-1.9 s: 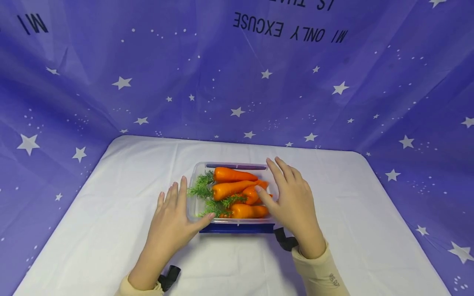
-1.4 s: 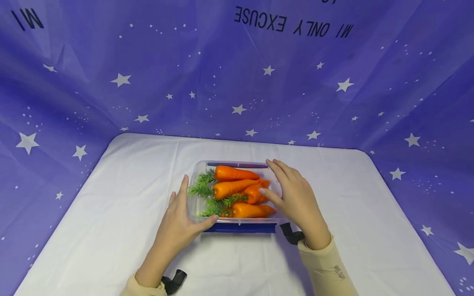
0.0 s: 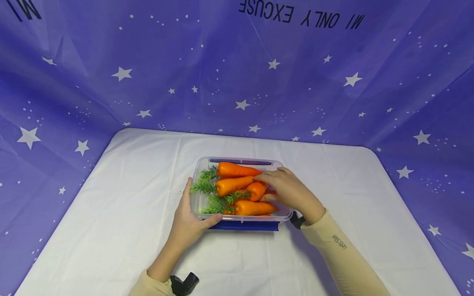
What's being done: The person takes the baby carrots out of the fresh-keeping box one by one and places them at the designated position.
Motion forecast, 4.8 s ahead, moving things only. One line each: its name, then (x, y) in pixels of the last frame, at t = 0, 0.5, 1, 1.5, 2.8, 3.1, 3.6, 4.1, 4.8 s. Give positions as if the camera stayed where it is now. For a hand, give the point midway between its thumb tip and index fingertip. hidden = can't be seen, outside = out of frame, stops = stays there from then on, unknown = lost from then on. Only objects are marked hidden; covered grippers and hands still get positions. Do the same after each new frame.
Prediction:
orange carrot with green leaves: (258, 190) (257, 190) (252, 188) (251, 187) (252, 191) (257, 191) (274, 193) (299, 185) (324, 183)
right hand: (256, 190) (253, 191) (248, 188) (246, 188) (247, 192) (252, 192) (270, 193) (295, 185) (320, 182)

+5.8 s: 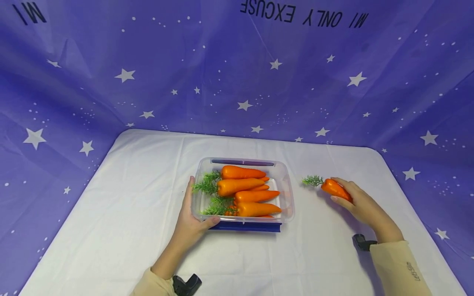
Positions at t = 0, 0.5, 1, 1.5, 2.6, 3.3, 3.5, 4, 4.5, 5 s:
orange carrot with green leaves: (336, 190) (333, 195) (332, 194) (330, 192) (326, 196) stops
right hand: (332, 189) (328, 192) (326, 194) (323, 192) (319, 193) (308, 179) (298, 176) (273, 173) (255, 177) (243, 181)

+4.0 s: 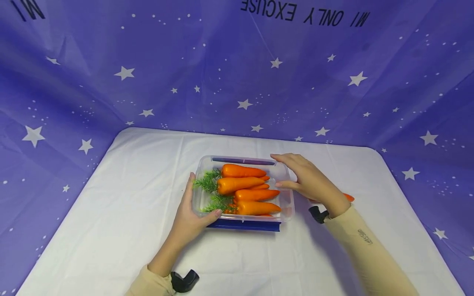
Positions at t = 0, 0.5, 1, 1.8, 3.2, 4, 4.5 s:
orange carrot with green leaves: (238, 184) (238, 184) (238, 184) (237, 184) (238, 186) (267, 184) (301, 182)
right hand: (273, 172) (255, 176) (243, 180) (235, 187) (232, 186) (265, 186) (299, 183)

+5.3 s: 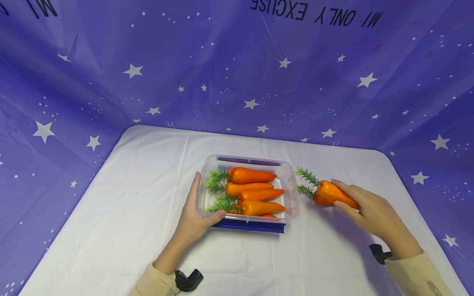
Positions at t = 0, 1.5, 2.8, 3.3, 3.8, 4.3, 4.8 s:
orange carrot with green leaves: (336, 195) (326, 208) (320, 210) stops
right hand: (334, 194) (326, 211) (325, 201) (310, 195) (293, 195) (270, 189) (259, 195)

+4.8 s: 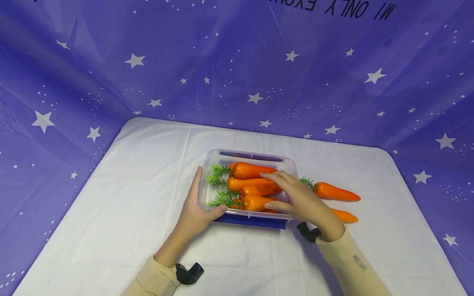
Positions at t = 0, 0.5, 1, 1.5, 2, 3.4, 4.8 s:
orange carrot with green leaves: (261, 204) (261, 204) (259, 203) (254, 202) (252, 199) (285, 180) (345, 198)
right hand: (262, 192) (258, 199) (253, 202) (246, 201) (244, 197) (281, 180) (341, 199)

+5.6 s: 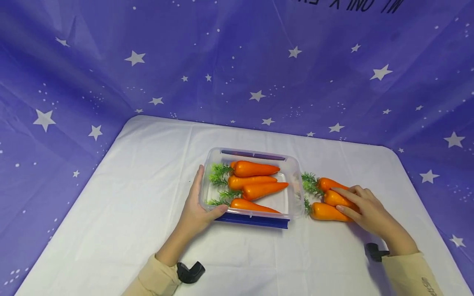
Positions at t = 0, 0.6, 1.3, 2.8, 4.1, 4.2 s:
right hand: (336, 200) (333, 192) (285, 174) (249, 174) (253, 174) (257, 174)

